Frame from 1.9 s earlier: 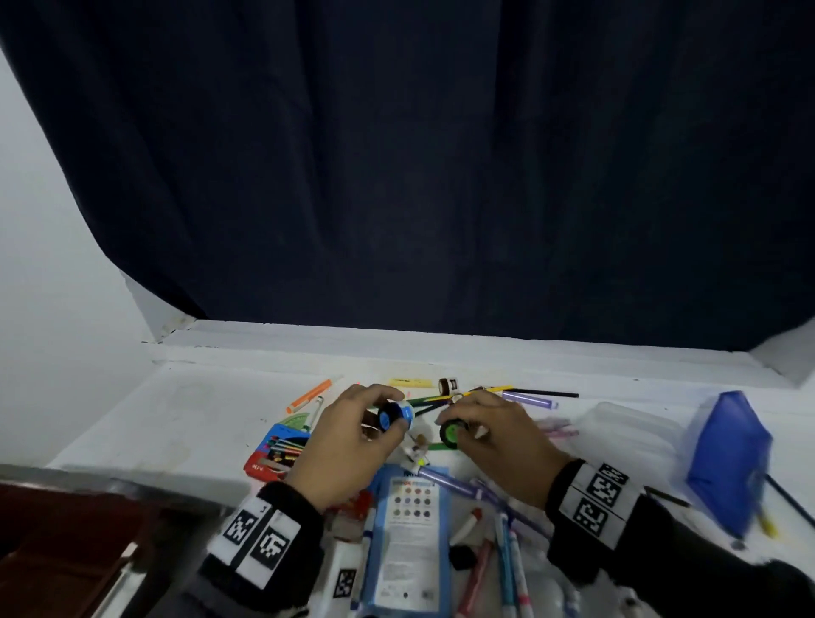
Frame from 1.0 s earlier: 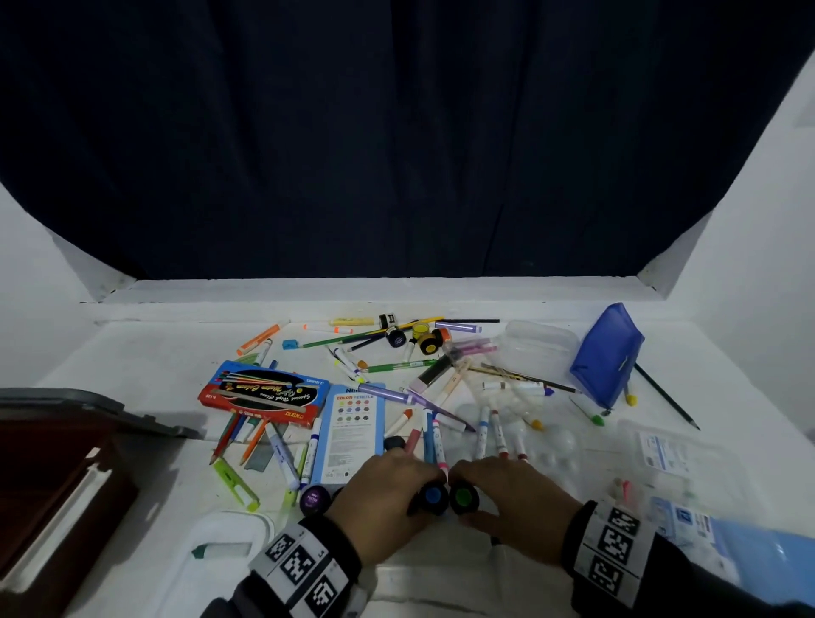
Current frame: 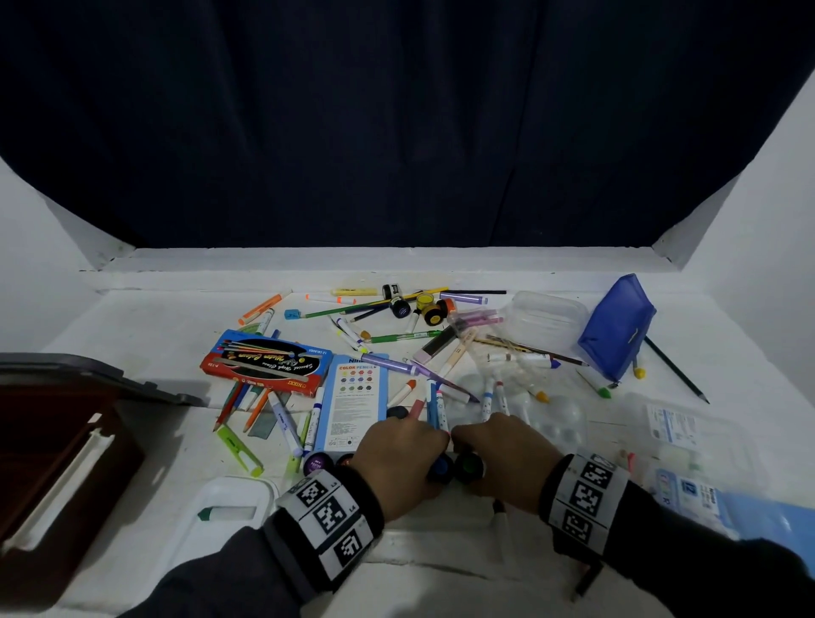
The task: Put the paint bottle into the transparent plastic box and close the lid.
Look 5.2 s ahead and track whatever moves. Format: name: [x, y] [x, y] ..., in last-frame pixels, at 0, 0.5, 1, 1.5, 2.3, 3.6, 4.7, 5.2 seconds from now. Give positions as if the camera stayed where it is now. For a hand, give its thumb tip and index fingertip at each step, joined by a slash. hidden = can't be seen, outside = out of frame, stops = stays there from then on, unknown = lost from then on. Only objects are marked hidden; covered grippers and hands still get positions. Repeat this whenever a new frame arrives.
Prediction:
dark blue paint bottle: [400, 308] [400, 308] [400, 308] [401, 312] [380, 295] [438, 502] stops
ochre paint bottle: [433, 317] [433, 317] [433, 317] [428, 318] [443, 325] [474, 500] stops
left hand: [446, 465]/[439, 441] [433, 403]/[431, 377] [404, 300]/[404, 288] [398, 312]/[406, 304] [389, 296]/[393, 278] [454, 516]/[463, 492] [447, 507]/[455, 481] [450, 506]/[453, 459]
right hand: [459, 479]/[455, 449] [448, 452]/[444, 415] [443, 311]/[443, 313] [437, 316]/[427, 307] [448, 332]/[431, 312] [468, 512]/[453, 488] [470, 506]/[469, 486] [471, 502]/[455, 461]

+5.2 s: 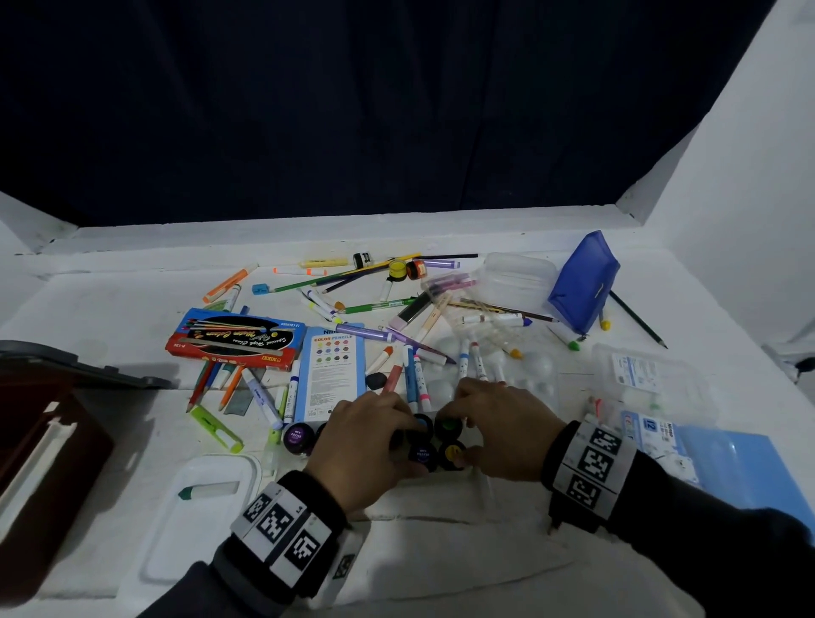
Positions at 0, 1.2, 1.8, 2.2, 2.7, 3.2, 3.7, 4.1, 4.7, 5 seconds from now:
yellow paint bottle: [397, 270] [397, 270] [399, 270] [386, 267] [305, 262] [339, 437] [348, 462] [357, 463] stops
orange paint bottle: [416, 270] [416, 270] [411, 270] [413, 266] [411, 266] [390, 448] [386, 461] stops
black paint bottle: hidden hidden hidden hidden [539, 436] hidden hidden hidden hidden [548, 455]
left hand: [433, 461]/[433, 418] [369, 294]/[372, 271] [397, 275]/[398, 265] [391, 271]/[389, 260] [311, 268]/[305, 255] [350, 452]/[354, 423] [356, 488]/[361, 449] [368, 475]/[373, 456] [366, 480]/[370, 435] [367, 480]/[374, 431]
right hand: [453, 455]/[435, 420] [428, 288]/[423, 286] [415, 275]/[409, 270] [410, 262]/[404, 260] [408, 281]/[391, 256] [384, 460]/[373, 448] [378, 467]/[369, 459] [378, 457]/[364, 450] [448, 427]/[450, 411] [550, 472]/[527, 435]

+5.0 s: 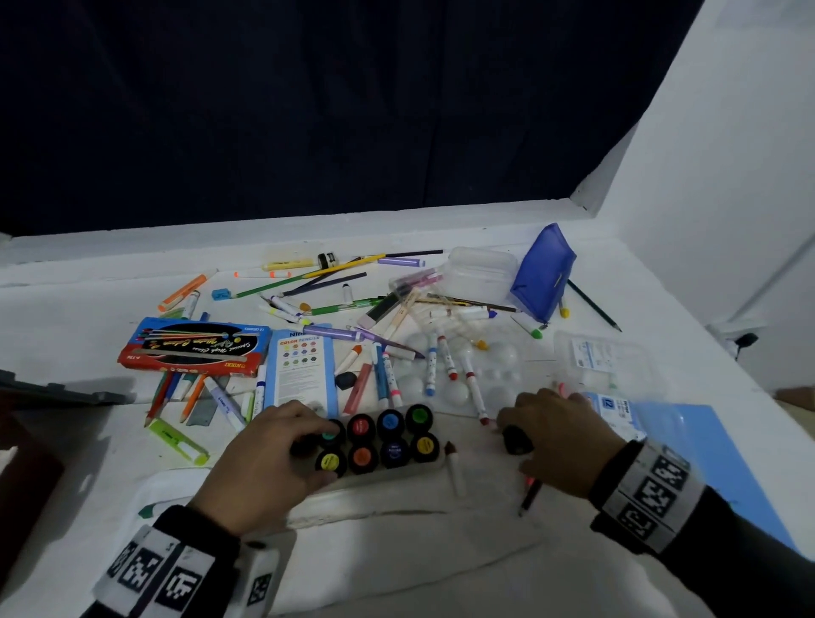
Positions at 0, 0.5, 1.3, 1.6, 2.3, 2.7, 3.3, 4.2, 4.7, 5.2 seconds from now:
black paint bottle: [516, 440] [462, 411] [297, 472] stops
white paint bottle: [327, 260] [327, 260] [327, 260] [327, 260] [327, 260] [334, 258] [292, 207] [247, 457] [254, 475] [257, 479]
left hand: [340, 480]/[344, 430] [339, 475]/[339, 432] [261, 491]/[264, 421] [256, 463]/[264, 415] [313, 251]/[318, 236] [332, 264]/[339, 255] [299, 213]/[305, 200] [261, 473]/[279, 429] [259, 490]/[285, 434] [284, 495]/[290, 415]
right hand: [518, 456]/[495, 422] [461, 414]/[443, 390] [287, 478]/[276, 459] [276, 473]/[281, 466] [389, 334]/[399, 313] [409, 326]/[412, 309] [372, 320]/[372, 308] [381, 476]/[346, 411] [384, 476]/[356, 417] [400, 476]/[384, 406]

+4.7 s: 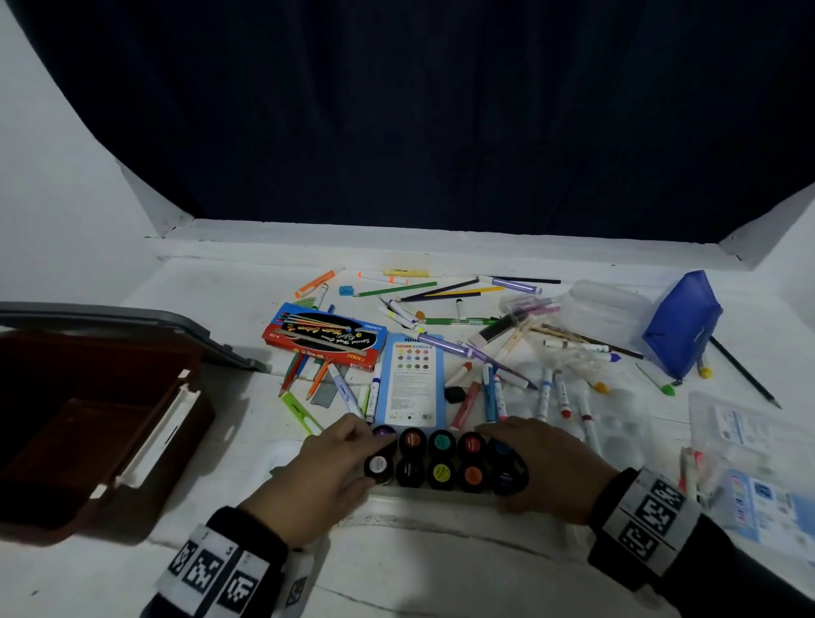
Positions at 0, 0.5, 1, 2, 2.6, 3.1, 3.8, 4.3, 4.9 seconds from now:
light blue paint bottle: [500, 449] [501, 447] [504, 451] [502, 542] [507, 547] stops
dark blue paint bottle: [504, 479] [504, 479] [505, 486] [509, 588] [514, 592] stops
ochre paint bottle: hidden [533, 479] [535, 486] [546, 587] [555, 596] stops
yellow paint bottle: [442, 474] [442, 473] [441, 480] [432, 583] stops
orange paint bottle: [472, 477] [473, 476] [473, 483] [470, 584] stops
black paint bottle: [409, 471] [410, 471] [410, 478] [396, 582] stops
white paint bottle: [378, 465] [377, 469] [376, 476] [358, 588] stops
transparent plastic paint box: [452, 466] [456, 465] [458, 467] [438, 543] [437, 535] [444, 554] [439, 547] stops
left hand: [376, 480]/[409, 434] [394, 491]/[408, 416] [380, 501]/[397, 428] outside/[382, 504] [405, 501]/[386, 449] [351, 535]/[351, 495] [364, 598]/[356, 546] [362, 588]/[338, 563] [359, 589]/[345, 566]
right hand: [493, 501]/[469, 433] [508, 505]/[496, 429] [506, 512]/[500, 420] outside/[507, 509] [522, 482]/[538, 442] [578, 488]/[565, 499] [541, 578]/[545, 512] [541, 582]/[593, 584] [541, 575]/[567, 563]

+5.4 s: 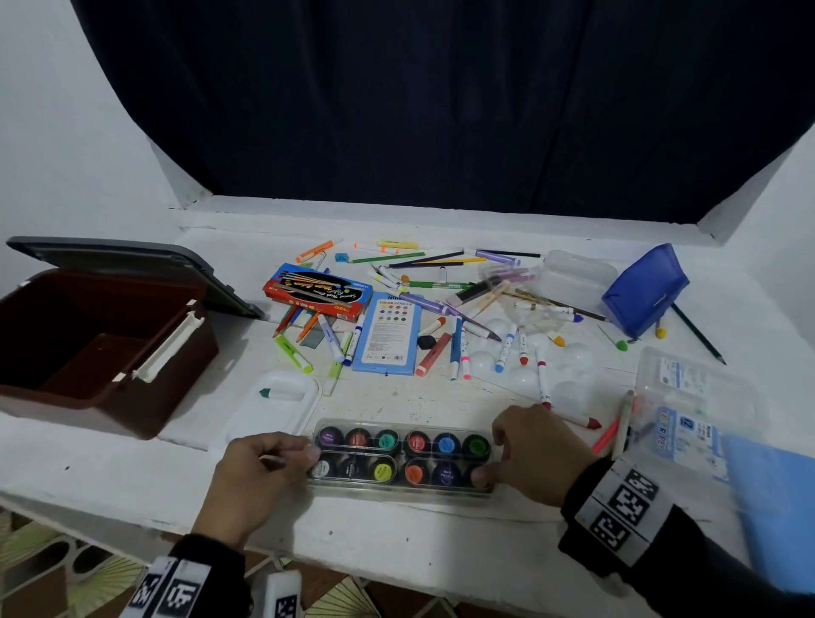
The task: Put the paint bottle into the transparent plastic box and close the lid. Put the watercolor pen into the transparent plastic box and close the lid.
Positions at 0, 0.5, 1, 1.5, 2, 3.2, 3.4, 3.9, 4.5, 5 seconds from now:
light blue paint bottle: [446, 445] [446, 445] [446, 445] [446, 445] [446, 445] [429, 370] [395, 331] [201, 289] hidden hidden
dark blue paint bottle: [444, 475] [444, 475] [444, 475] [444, 475] [444, 475] [424, 402] [384, 362] [175, 315] [106, 315] [105, 341]
ochre paint bottle: [475, 477] [475, 477] [475, 477] [475, 477] [475, 477] hidden hidden [197, 318] hidden hidden
yellow paint bottle: [382, 471] [382, 471] [382, 471] [382, 471] [382, 471] [357, 392] [320, 350] [124, 311] [77, 321] [81, 344]
orange paint bottle: [414, 473] [414, 473] [414, 473] [414, 473] [414, 473] [392, 398] [353, 358] [160, 316] [102, 319] [103, 344]
black paint bottle: [353, 469] [353, 469] [353, 469] [353, 469] [353, 469] [323, 387] [284, 343] [86, 305] [50, 322] hidden
white paint bottle: [321, 468] [321, 468] [321, 468] [321, 468] [321, 468] [286, 380] [241, 333] [25, 294] [0, 316] hidden
transparent plastic paint box: [400, 460] [399, 462] [402, 463] [403, 465] [402, 464] [378, 386] [349, 348] [192, 310] [146, 323] [142, 346]
left hand: [315, 455]/[311, 450] [291, 458]/[309, 438] [318, 455]/[314, 445] [322, 461]/[304, 457] [324, 473]/[312, 456] [270, 403]/[261, 352] [203, 335]/[194, 298] outside outside/[30, 305] outside/[30, 309]
right hand: [466, 476]/[495, 444] [456, 498]/[471, 420] [454, 502]/[459, 423] [460, 508]/[470, 421] [473, 476]/[504, 469] [406, 430]/[402, 345] [368, 388]/[372, 306] [174, 340]/[170, 261] [90, 333]/[109, 290] [115, 366]/[132, 314]

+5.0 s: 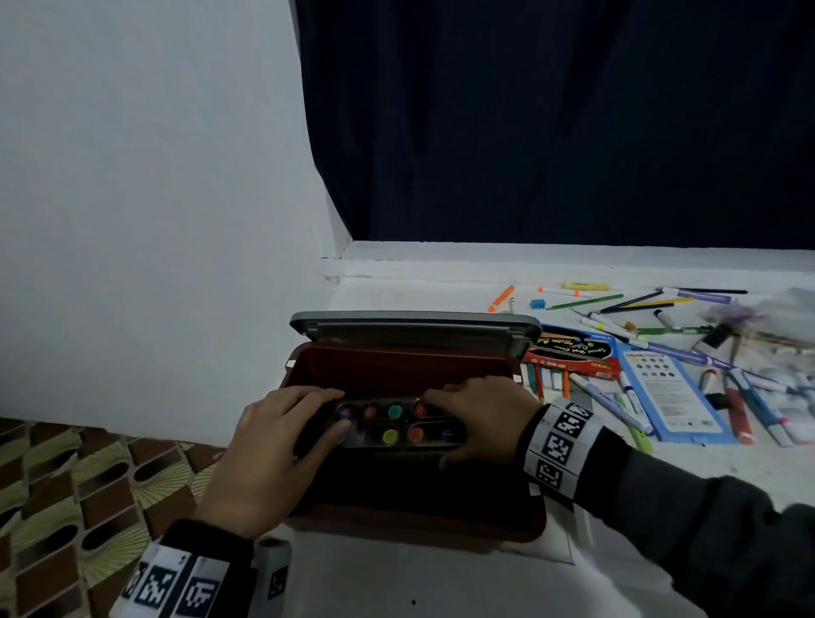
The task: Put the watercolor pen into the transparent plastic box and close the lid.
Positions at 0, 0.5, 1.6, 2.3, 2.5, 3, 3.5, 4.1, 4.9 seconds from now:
yellow paint bottle: [390, 436] [392, 446] [414, 446] stops
orange paint bottle: [415, 435] [415, 446] [434, 448] stops
red and blue watercolor pen pack: [567, 350] [567, 350] [567, 350] [564, 344] [569, 343] [643, 326] [778, 449] [807, 496] outside
small clear plastic case: [783, 357] [783, 357] [783, 357] [783, 357] [764, 349] [803, 345] outside outside outside
left hand: [343, 427]/[346, 400] [393, 433]/[390, 404] [748, 407]/[732, 364] [583, 375]/[588, 328] [598, 361]/[598, 324] [643, 314]/[662, 302] [740, 436]/[747, 417] outside/[746, 459] outside/[796, 521]
right hand: [436, 462]/[419, 392] [441, 442]/[428, 407] outside [785, 357]/[775, 325] [788, 358]/[778, 320] outside outside outside outside

